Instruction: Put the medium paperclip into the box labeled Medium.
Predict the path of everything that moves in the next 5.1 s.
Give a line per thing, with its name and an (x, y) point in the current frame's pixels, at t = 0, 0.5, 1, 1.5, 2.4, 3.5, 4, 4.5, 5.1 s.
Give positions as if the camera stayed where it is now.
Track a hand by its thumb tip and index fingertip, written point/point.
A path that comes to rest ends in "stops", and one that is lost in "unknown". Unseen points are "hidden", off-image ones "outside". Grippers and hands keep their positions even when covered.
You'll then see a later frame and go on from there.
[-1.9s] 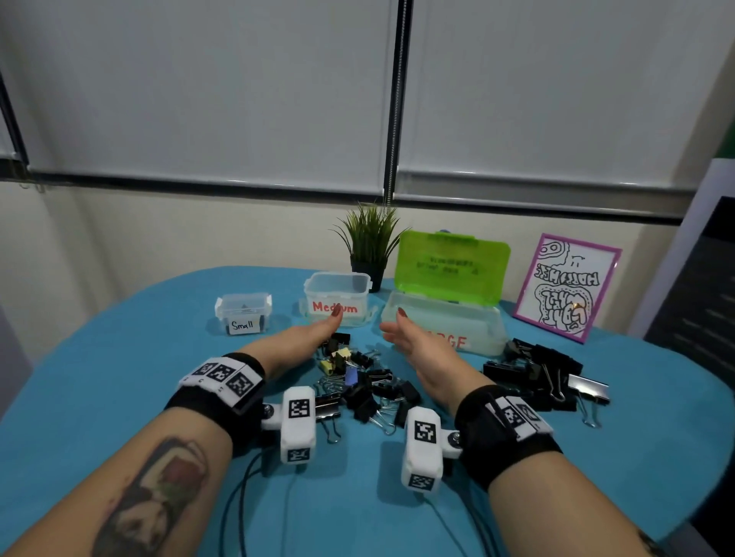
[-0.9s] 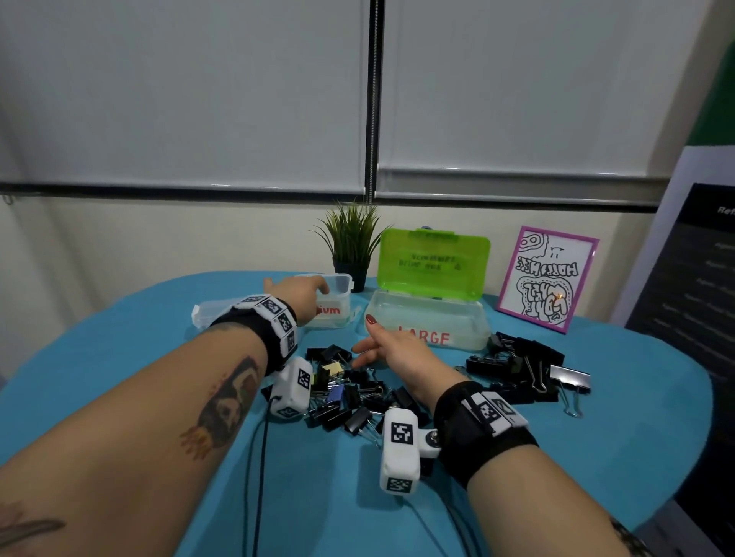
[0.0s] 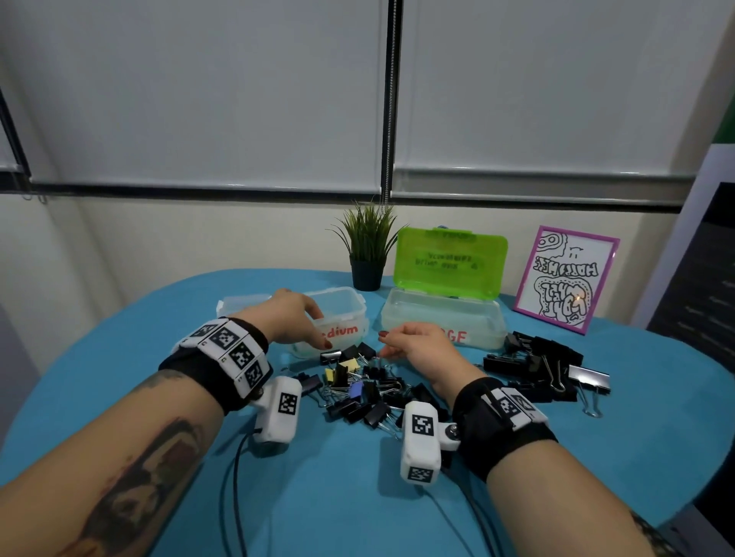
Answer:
clear box labeled Medium: (335, 320) (331, 326) (332, 315) (319, 307) (319, 313) (370, 351) (351, 328) (331, 315) (331, 320)
clear lid with yellow sticker: (327, 347) (315, 350) (296, 350) stops
pale yellow binder clip: (349, 365) (349, 365) (338, 381) (339, 383) (356, 372) (397, 320) (350, 336) hidden hidden
black binder clip: hidden hidden hidden hidden hidden hidden (391, 400) (384, 391) (399, 346)
left hand: (326, 346)/(322, 321) (316, 324)/(308, 327) (322, 325)/(299, 316) (315, 315)/(289, 306) (318, 324)/(292, 311) (356, 366)/(337, 345) (340, 343)/(320, 324) (324, 325)/(303, 312) (324, 332)/(303, 317)
right hand: (380, 337)/(382, 343) (360, 406)/(349, 363) (361, 396)/(355, 380) (350, 399)/(344, 374) (368, 389)/(365, 375) (390, 310)/(409, 299) (384, 343)/(405, 334) (388, 412)/(379, 392) (389, 338)/(395, 334)

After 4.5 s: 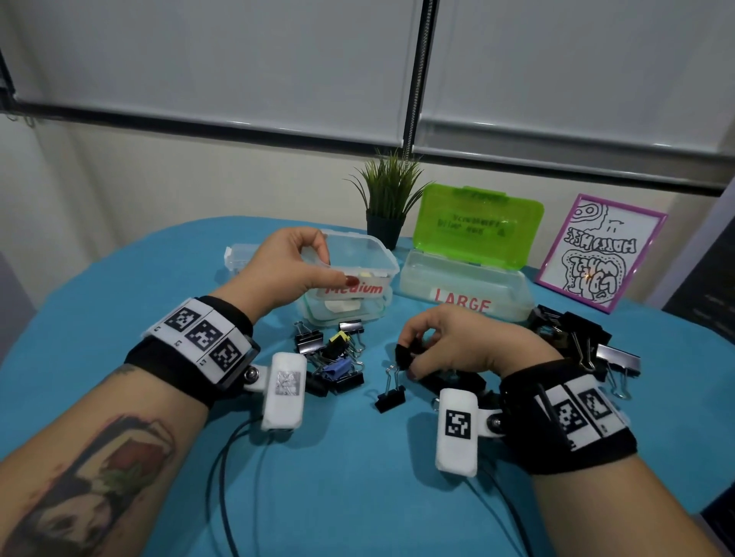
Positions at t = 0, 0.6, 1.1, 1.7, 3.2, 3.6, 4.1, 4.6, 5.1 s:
clear box labeled Medium: (354, 270) (354, 275) (392, 307) (397, 295) (407, 292) (394, 300) (418, 285) (414, 287) (412, 288)
bright yellow binder clip: (341, 336) (341, 336) (341, 336) (341, 336) (341, 336) (353, 333) (364, 329) (356, 331) (350, 330)
black binder clip: (405, 355) (427, 309) (392, 301) hidden hidden hidden hidden hidden hidden
pair of black binder clips: hidden (310, 342) (310, 342) (310, 342) (344, 260) (380, 278) hidden hidden hidden
left hand: (345, 280)/(324, 264) (345, 288)/(324, 270) (378, 320)/(356, 296) (386, 315)/(371, 265) (350, 267)/(339, 248) (372, 275)/(382, 256) (356, 343)/(358, 331) (333, 331)/(351, 335) (350, 342)/(365, 315)
right hand: (410, 377)/(400, 356) (416, 300)/(424, 296) (408, 274)/(412, 263) (424, 280)/(416, 284) (436, 274)/(437, 273) (421, 275)/(419, 276) (449, 267)/(452, 268) (445, 267)/(448, 270) (441, 266)/(445, 270)

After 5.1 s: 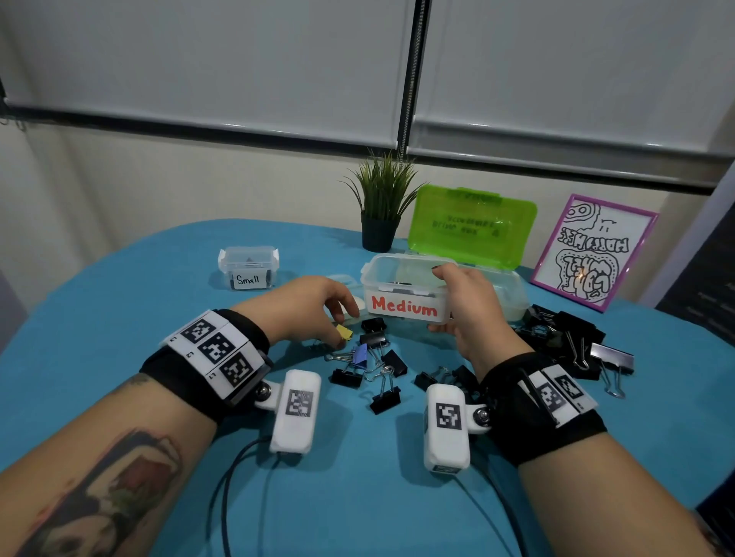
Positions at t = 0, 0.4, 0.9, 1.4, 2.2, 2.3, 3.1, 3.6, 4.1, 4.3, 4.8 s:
bright yellow binder clip: (343, 332) (337, 329) (337, 244) (403, 290) (402, 290) (401, 292) (388, 296) (391, 294) (401, 291) stops
blue binder clip: (359, 354) (359, 354) (359, 354) (359, 354) hidden hidden hidden hidden (392, 282) stops
black binder clip: (373, 328) (373, 328) (373, 328) (373, 328) (356, 342) (355, 343) (358, 246) hidden hidden hidden hidden
black binder clip: hidden hidden hidden hidden hidden hidden (370, 354) (370, 354) (370, 354) (359, 353) (347, 331)
left hand: (345, 344)/(359, 316) (340, 337)/(359, 315) (347, 250)/(341, 235) (387, 327)/(352, 305) (361, 380)/(367, 334) (361, 377)/(364, 335) (371, 274)/(374, 237) (381, 288)/(349, 279) (363, 392)/(395, 354) (364, 386)/(380, 354) (350, 357)/(360, 343)

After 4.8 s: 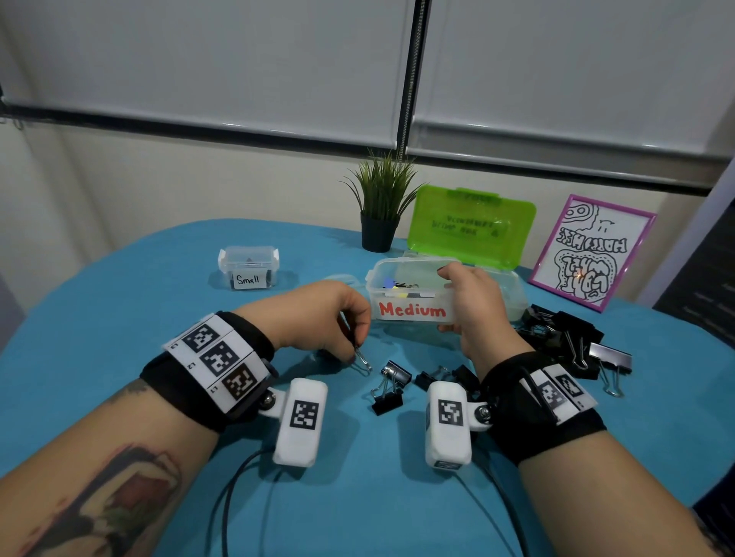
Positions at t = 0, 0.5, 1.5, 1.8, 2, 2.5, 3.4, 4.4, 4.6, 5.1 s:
clear box labeled Medium: (412, 292) (399, 296) (408, 291) (403, 297) (390, 308) (413, 287) (407, 291) (401, 319) (388, 337) (382, 344)
bright yellow binder clip: (399, 293) (380, 299) (397, 293) (386, 300) (372, 312) hidden hidden hidden hidden hidden
blue binder clip: (389, 284) (368, 294) (383, 283) (365, 298) (353, 308) hidden hidden hidden hidden hidden
black binder clip: (348, 331) (349, 253) hidden hidden hidden hidden hidden hidden hidden hidden
black binder clip: (328, 359) (328, 359) (341, 362) (377, 284) (368, 265) hidden hidden hidden hidden hidden
pair of black binder clips: (392, 388) (392, 388) (392, 388) (392, 388) (392, 388) (392, 388) (386, 360) hidden hidden hidden
left hand: (351, 356)/(361, 343) (373, 266)/(352, 256) (331, 379)/(349, 357) (379, 292)/(369, 275) (376, 274)/(360, 259) (396, 399)/(407, 353) (391, 387)/(398, 359) (399, 337)/(397, 280) (397, 352)/(392, 297) (393, 357)/(390, 301)
right hand: (442, 268)/(443, 270) (424, 272)/(424, 274) (438, 267)/(441, 271) (426, 272)/(427, 274) (410, 276)/(406, 276) (443, 265)/(445, 267) (435, 268)/(437, 271) (438, 295)/(443, 300) (460, 412)/(465, 350) (455, 416)/(453, 373)

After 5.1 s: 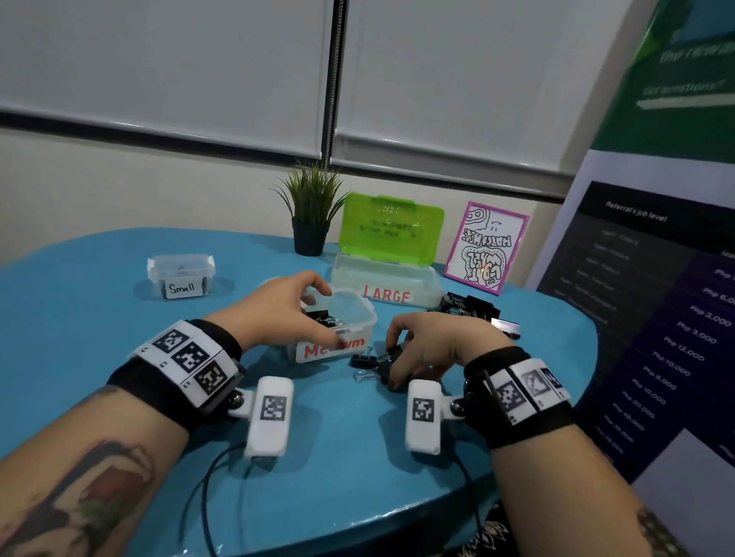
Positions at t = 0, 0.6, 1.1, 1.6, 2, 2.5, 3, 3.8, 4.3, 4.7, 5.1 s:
clear box labeled Medium: (334, 327) (329, 328) (328, 327) (330, 312) stops
clear lid with yellow sticker: (285, 288) (285, 288) (285, 288) (285, 288) (285, 288) (285, 288) (285, 288) (285, 288) (279, 294) (270, 291) (276, 253)
bunch of black binder clips: (393, 364) (372, 284) hidden hidden hidden hidden hidden hidden hidden hidden hidden
black binder clip: hidden (349, 385) (348, 385) (340, 391) (347, 390) (345, 392) (349, 287) hidden hidden hidden hidden
black binder clip: (364, 362) (364, 362) (364, 362) (311, 386) (317, 384) (296, 384) (296, 384) (296, 394) (302, 392) (324, 282) (331, 302)
left hand: (339, 344)/(332, 296) (341, 346)/(333, 296) (334, 350)/(313, 319) (312, 401)/(307, 368) (313, 391)/(306, 376) (316, 307)/(311, 301) (320, 333)/(312, 323) (272, 329)/(275, 306) (275, 327)/(261, 320) (277, 327)/(260, 292) (284, 281)/(264, 247)
right hand: (395, 387)/(390, 354) (372, 303)/(376, 276) (343, 379)/(366, 364) (342, 400)/(347, 379) (339, 385)/(350, 361) (347, 402)/(346, 384) (346, 286)/(354, 280) (316, 399)/(284, 382) (311, 397)/(308, 376) (319, 298)/(332, 283) (356, 279)/(359, 268)

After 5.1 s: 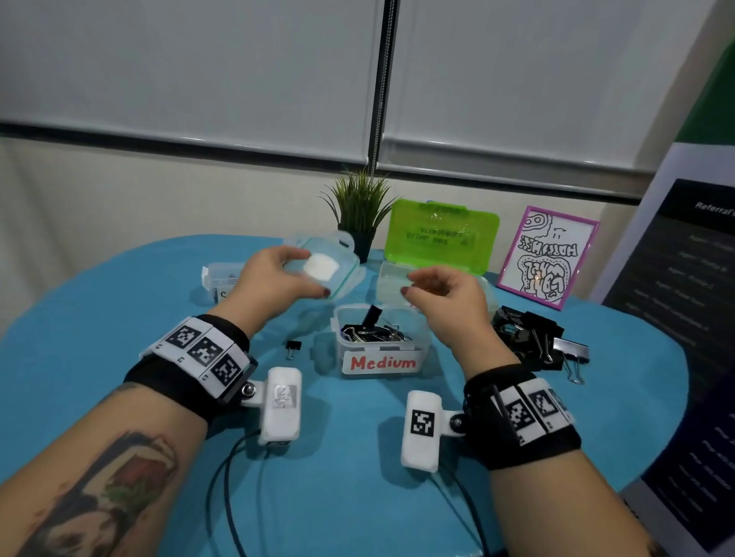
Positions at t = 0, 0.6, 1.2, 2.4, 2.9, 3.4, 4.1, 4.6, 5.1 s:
clear box labeled Medium: (380, 343) (380, 343) (380, 343) (383, 347) (379, 343) (370, 336) (322, 289) stops
clear lid with yellow sticker: (322, 265) (390, 251) (394, 295) (379, 318) (376, 315) (369, 311) (319, 269) stops
left hand: (329, 292)/(310, 257) (371, 259)/(373, 275) (367, 291)/(335, 319) (352, 310)/(325, 333) (370, 348)/(357, 292) (352, 347)/(346, 284) (323, 302)/(321, 266) (317, 301)/(319, 269) (248, 296)/(213, 253)
right hand: (403, 291)/(407, 281) (416, 256)/(426, 253) (419, 281)/(433, 288) (406, 303)/(413, 318) (374, 360)/(378, 296) (373, 355)/(378, 296) (351, 290)/(331, 274) (348, 290)/(330, 266) (335, 301)/(331, 264)

